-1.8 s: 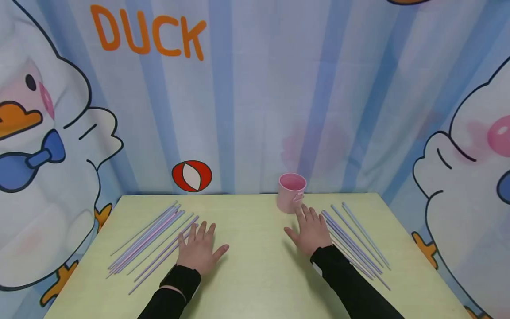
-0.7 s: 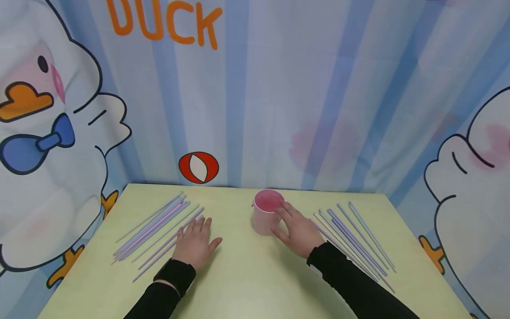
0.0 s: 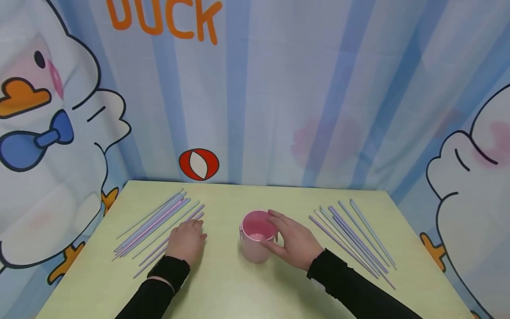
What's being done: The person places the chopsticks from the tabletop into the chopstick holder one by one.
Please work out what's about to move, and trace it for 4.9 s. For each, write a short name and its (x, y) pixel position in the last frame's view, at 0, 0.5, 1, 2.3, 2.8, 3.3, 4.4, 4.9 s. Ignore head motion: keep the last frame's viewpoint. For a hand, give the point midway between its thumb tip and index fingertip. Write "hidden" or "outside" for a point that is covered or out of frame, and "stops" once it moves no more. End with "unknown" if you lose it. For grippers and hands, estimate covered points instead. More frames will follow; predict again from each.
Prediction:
purple chopstick: (167, 246) (169, 246) (176, 243) (227, 178) (235, 193) (239, 207) (242, 213) (242, 213)
left hand: (208, 224) (192, 224) (197, 216) (224, 159) (232, 173) (236, 189) (229, 208) (197, 216)

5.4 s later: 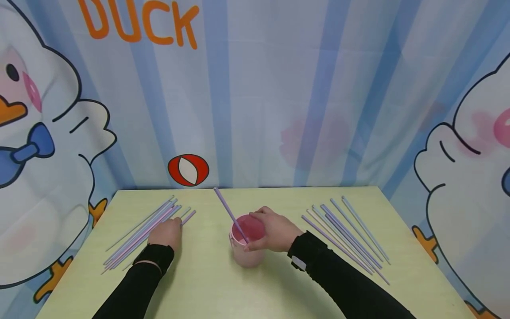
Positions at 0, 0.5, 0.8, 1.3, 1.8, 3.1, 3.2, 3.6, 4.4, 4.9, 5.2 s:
purple chopstick: (163, 242) (166, 245) (170, 241) (173, 224) (182, 202) (214, 196) (216, 199) (224, 206) (234, 213) stops
left hand: (183, 222) (185, 223) (187, 217) (183, 199) (182, 182) (208, 179) (210, 181) (219, 191) (230, 204) (222, 209) (201, 214)

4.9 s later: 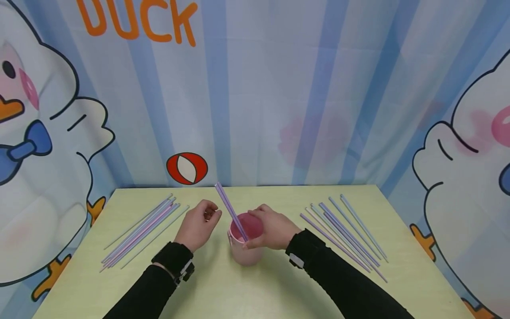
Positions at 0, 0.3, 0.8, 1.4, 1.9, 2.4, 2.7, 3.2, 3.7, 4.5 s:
pale green chopstick: (155, 237) (155, 237) (155, 237) (157, 238) (161, 241) (166, 239) (171, 228) (181, 212) (186, 192) (207, 188)
left hand: (221, 207) (200, 212) (183, 216) (182, 220) (181, 217) (184, 213) (186, 206) (184, 190) (184, 173) (201, 170)

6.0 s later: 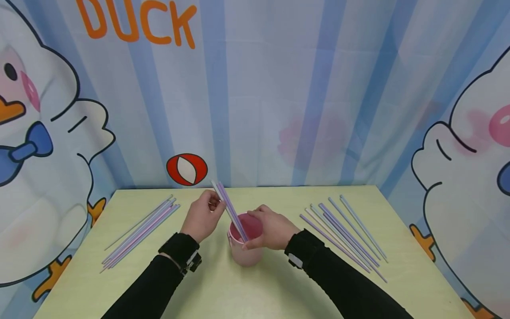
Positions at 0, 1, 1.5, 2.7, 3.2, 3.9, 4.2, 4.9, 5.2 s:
light blue chopstick: (144, 237) (144, 237) (144, 237) (148, 240) (160, 246) (172, 239) (179, 221) (189, 188) (195, 184)
left hand: (225, 198) (213, 204) (180, 212) (170, 222) (178, 221) (186, 212) (187, 201) (187, 170) (191, 166)

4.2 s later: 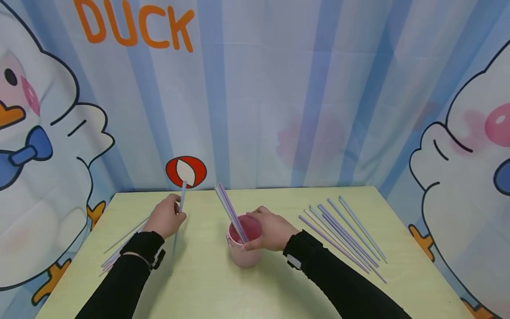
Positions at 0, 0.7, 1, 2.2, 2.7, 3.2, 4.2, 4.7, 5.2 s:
light blue chopstick: (178, 223) (188, 190) (193, 185) (221, 206) (227, 213) stops
left hand: (186, 203) (185, 172) (190, 168) (218, 191) (224, 200) (228, 205) (180, 216) (172, 224) (171, 222)

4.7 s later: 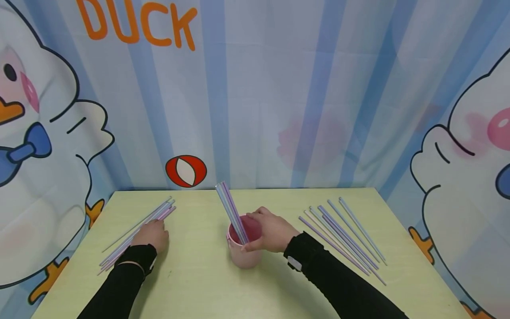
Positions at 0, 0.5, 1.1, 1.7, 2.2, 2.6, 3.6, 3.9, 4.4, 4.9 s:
purple chopstick: (139, 240) (143, 239) (146, 240) (152, 247) (160, 247) (166, 232) (196, 184) (207, 188) (219, 203) (227, 211)
left hand: (171, 223) (170, 222) (172, 223) (178, 228) (182, 222) (183, 203) (191, 166) (200, 170) (213, 183) (222, 196)

